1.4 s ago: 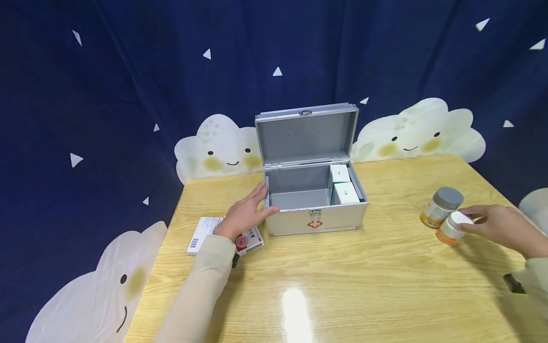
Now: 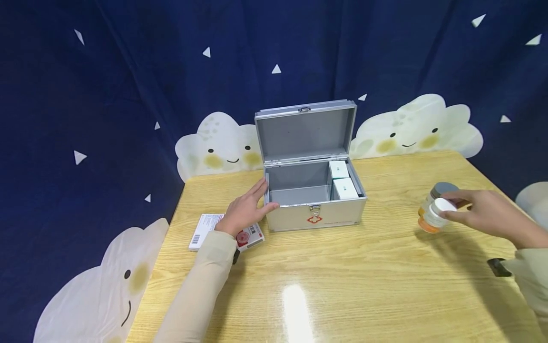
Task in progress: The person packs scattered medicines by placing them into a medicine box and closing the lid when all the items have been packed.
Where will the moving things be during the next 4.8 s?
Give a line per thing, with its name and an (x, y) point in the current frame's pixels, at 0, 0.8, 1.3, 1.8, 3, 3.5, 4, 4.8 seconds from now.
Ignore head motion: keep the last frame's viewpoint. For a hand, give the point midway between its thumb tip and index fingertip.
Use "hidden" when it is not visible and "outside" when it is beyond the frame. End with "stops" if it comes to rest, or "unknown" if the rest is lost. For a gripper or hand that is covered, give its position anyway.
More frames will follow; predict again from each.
small white-capped pill bottle with orange label: (437, 215) (410, 189) (386, 179) (372, 174) (339, 169) (320, 170) (315, 179) (316, 183)
right hand: (440, 206) (413, 180) (387, 171) (372, 165) (339, 162) (318, 164) (315, 176) (316, 177)

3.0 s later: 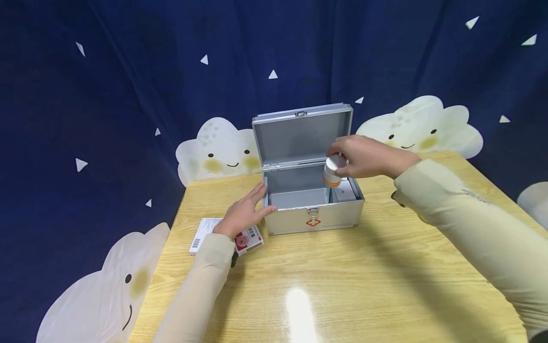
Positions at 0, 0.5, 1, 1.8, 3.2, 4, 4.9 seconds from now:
small white-capped pill bottle with orange label: (334, 171) (316, 173) (312, 182) (313, 186) (319, 187) stops
right hand: (335, 165) (314, 167) (313, 179) (314, 180) (321, 182) (319, 177) (337, 158)

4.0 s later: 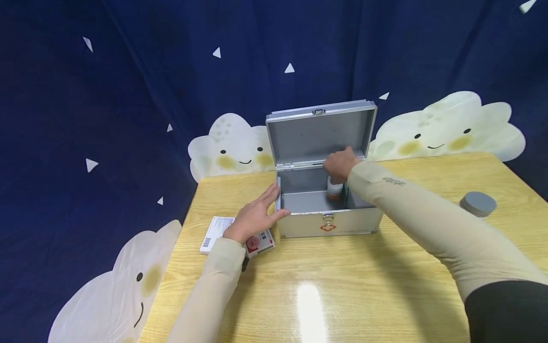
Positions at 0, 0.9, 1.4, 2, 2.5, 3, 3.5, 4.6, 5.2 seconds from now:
gray-capped medicine bottle with yellow label: (476, 205) (476, 205) (476, 205) (476, 205) (476, 205) (476, 205) (478, 218) (479, 220) (470, 216)
right hand: (336, 179) (358, 161) (399, 173) (430, 188) (450, 188) (478, 184) (476, 200) (473, 209) (472, 209)

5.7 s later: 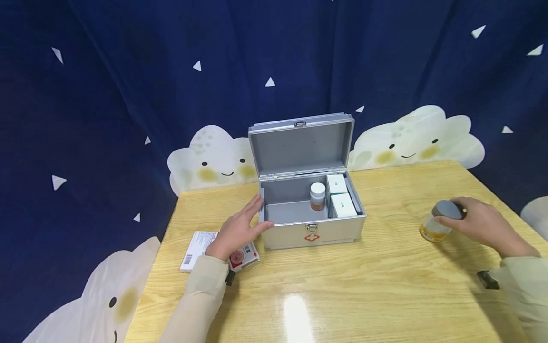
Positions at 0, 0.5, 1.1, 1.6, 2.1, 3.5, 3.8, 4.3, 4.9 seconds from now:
gray-capped medicine bottle with yellow label: (440, 221) (441, 218) (440, 208) (436, 200) (429, 188) (346, 183) (335, 186) (324, 194) (316, 201)
right hand: (444, 211) (445, 208) (444, 202) (441, 194) (433, 182) (348, 175) (337, 177) (324, 186) (317, 193)

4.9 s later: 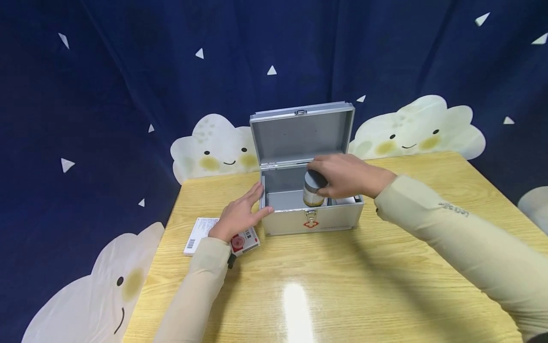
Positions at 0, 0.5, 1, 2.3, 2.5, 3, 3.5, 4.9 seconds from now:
right hand: (316, 181) (314, 187) (314, 188) (308, 193) (311, 192) (314, 191) (318, 190) (357, 171)

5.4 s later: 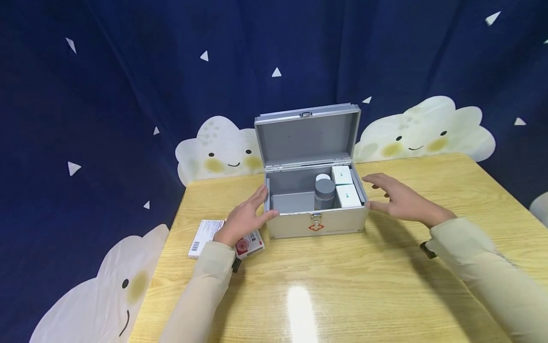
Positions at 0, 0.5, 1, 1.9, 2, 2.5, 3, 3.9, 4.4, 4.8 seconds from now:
red and white medicine carton: (248, 242) (248, 242) (248, 242) (248, 242) (248, 242) (248, 242) (243, 230) (244, 242) (235, 243) (231, 232)

